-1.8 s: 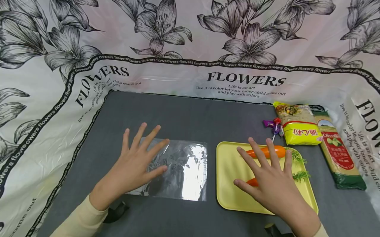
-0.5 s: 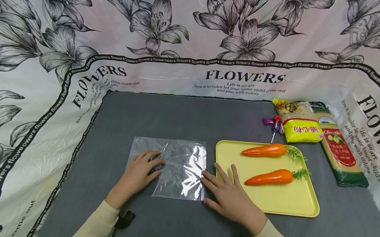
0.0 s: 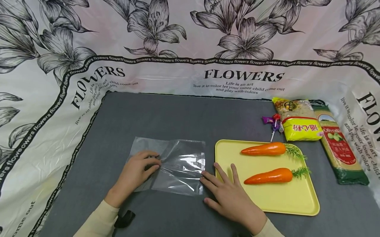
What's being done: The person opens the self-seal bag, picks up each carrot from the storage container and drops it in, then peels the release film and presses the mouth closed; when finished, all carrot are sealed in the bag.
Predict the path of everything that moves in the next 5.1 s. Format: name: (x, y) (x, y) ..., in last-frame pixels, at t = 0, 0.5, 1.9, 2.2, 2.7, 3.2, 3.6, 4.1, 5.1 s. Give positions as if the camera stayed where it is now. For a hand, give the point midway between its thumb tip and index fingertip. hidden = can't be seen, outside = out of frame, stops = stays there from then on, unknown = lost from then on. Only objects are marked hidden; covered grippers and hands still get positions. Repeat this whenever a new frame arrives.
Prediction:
orange carrot with green top: (274, 176) (274, 176) (271, 179) (263, 177) (239, 175) (207, 178) (192, 179) (192, 179) (169, 174)
left hand: (163, 165) (157, 160) stops
right hand: (205, 188) (205, 188) (279, 180) (272, 179) (248, 176) (216, 178) (205, 178) (221, 179) (205, 177)

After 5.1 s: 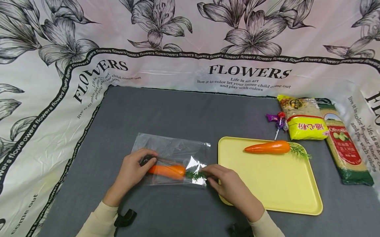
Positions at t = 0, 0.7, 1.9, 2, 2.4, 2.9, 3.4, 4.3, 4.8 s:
clear self-seal plastic bag: (173, 159) (172, 160) (172, 161) (172, 161) (172, 161) (172, 161) (172, 161) (170, 166) (171, 167)
orange carrot with green top: (273, 147) (271, 149) (208, 162) (207, 162) (207, 163) (187, 162) (186, 162) (172, 164) (172, 164)
left hand: (161, 157) (160, 157) (160, 159) (160, 158) (161, 158) (161, 158) (161, 158) (165, 158) (189, 143)
right hand: (208, 174) (276, 151) (216, 163) (216, 163) (231, 163) (211, 162) (215, 164) (228, 168) (238, 178)

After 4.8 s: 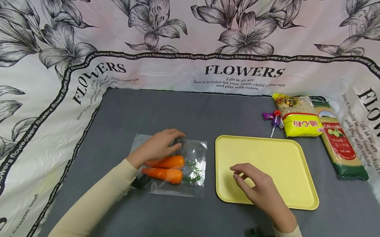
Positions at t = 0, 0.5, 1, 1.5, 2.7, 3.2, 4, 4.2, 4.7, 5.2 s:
clear self-seal plastic bag: (169, 165) (169, 166) (168, 167) (188, 150) (206, 159) (203, 183) (203, 181) (201, 181) (199, 184) (196, 188)
orange carrot with green top: (168, 175) (168, 175) (168, 179) (186, 155) (217, 177) (219, 197) (217, 197) (215, 197) stops
orange carrot with green top: (170, 163) (170, 163) (170, 166) (178, 156) (198, 173) (205, 196) (204, 195) (202, 196) (201, 197) (200, 199)
left hand: (186, 142) (193, 144) (190, 152) (189, 148) (178, 146) (185, 149) (191, 141) (189, 141) (191, 144) (194, 147)
right hand: (234, 174) (235, 176) (232, 177) (224, 174) (250, 161) (237, 158) (245, 156) (243, 156) (242, 150) (201, 153)

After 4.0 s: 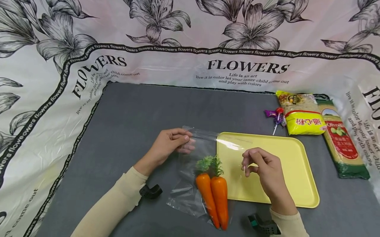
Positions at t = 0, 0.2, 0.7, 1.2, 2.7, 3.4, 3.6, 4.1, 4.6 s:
clear self-seal plastic bag: (205, 178) (204, 178) (201, 181) (199, 185) (197, 191) stops
orange carrot with green top: (206, 192) (204, 193) (204, 194) (203, 197) (201, 200) stops
left hand: (193, 137) (191, 138) (193, 141) (197, 144) (199, 158) stops
right hand: (248, 154) (246, 153) (245, 147) (205, 150) (202, 154) stops

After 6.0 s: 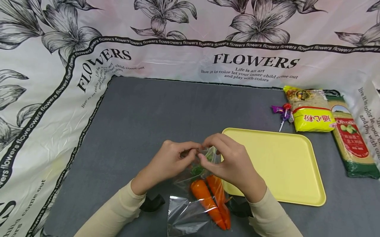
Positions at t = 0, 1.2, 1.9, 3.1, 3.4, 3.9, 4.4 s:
clear self-seal plastic bag: (201, 188) (198, 185) (200, 183) (193, 180) (192, 178) (192, 167) (190, 166)
orange carrot with green top: (218, 192) (219, 193) (220, 194) (213, 188) (213, 188) (209, 184) (208, 182)
orange carrot with green top: (205, 198) (204, 196) (204, 194) (198, 192) (198, 192) (195, 184) (193, 181)
thin clear release film strip: hidden (232, 140) (282, 152) (290, 163) stops
left hand: (203, 149) (193, 144) (190, 143) (184, 143) (179, 139) (173, 129) (173, 131)
right hand: (205, 152) (249, 136) (330, 152) (231, 142) (224, 142) (232, 140) (226, 138)

